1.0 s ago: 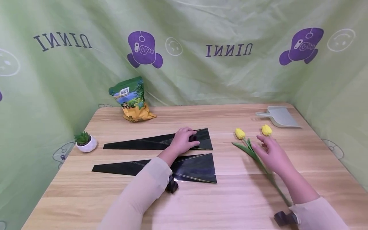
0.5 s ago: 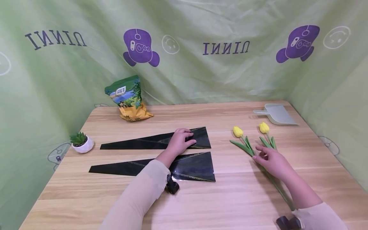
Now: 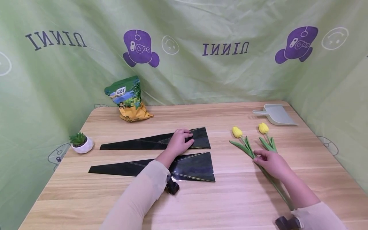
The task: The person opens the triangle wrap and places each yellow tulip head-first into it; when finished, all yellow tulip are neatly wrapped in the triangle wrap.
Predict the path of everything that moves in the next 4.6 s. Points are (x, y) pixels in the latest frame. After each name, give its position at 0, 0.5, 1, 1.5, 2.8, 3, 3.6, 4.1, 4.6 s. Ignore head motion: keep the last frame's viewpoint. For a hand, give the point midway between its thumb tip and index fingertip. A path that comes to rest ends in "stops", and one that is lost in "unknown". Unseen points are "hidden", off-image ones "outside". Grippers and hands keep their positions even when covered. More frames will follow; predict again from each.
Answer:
yellow tulip: (254, 158) (251, 158) (252, 157) (256, 142) (259, 122) (256, 122) (236, 126) (225, 128) (216, 130)
right hand: (255, 157) (253, 158) (253, 156) (256, 142) (259, 120) (258, 121) (237, 125) (224, 128) (215, 130)

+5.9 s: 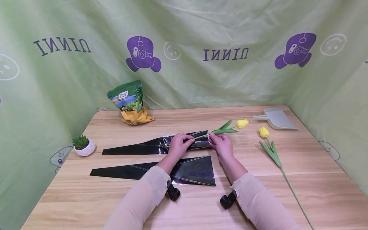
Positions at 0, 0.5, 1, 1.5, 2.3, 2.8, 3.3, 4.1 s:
yellow tulip: (212, 133) (211, 133) (210, 134) (201, 136) (199, 136) (199, 137) (198, 138) (191, 140)
right hand: (212, 134) (228, 129) (229, 128) (220, 131) (221, 129) (230, 129) (231, 129) (220, 133)

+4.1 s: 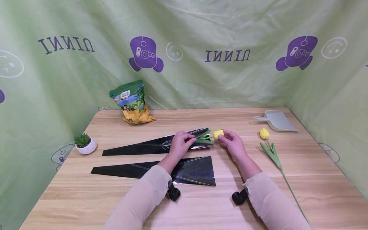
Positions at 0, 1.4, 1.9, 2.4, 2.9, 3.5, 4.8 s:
yellow tulip: (191, 140) (174, 142) (171, 142) stops
left hand: (196, 138) (196, 139) (196, 138) (195, 138) (195, 138) (194, 138) (194, 167)
right hand: (221, 134) (205, 137) (201, 138) (202, 138) (211, 136) (233, 136) (285, 166)

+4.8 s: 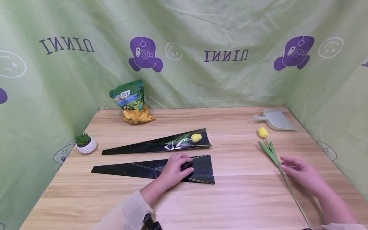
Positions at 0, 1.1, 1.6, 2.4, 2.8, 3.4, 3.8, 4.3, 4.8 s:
yellow tulip: (279, 167) (276, 163) (276, 163) (272, 142) (260, 140) (255, 144) (237, 147) (220, 148) (215, 150)
right hand: (283, 164) (279, 162) (277, 161) (275, 141) (265, 140) (258, 143) (240, 146) (222, 148) (215, 151)

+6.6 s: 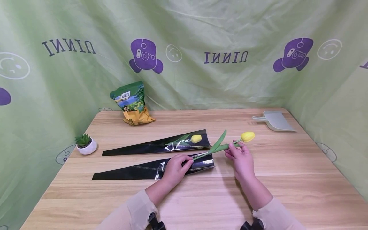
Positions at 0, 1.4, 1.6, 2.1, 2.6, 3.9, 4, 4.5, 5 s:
yellow tulip: (209, 153) (196, 158) (196, 158) (196, 161) (198, 163) (184, 164) (183, 164) (176, 165) (170, 166)
right hand: (232, 143) (220, 151) (221, 150) (232, 152) (239, 157) (225, 162) (223, 162) (216, 162) (211, 163)

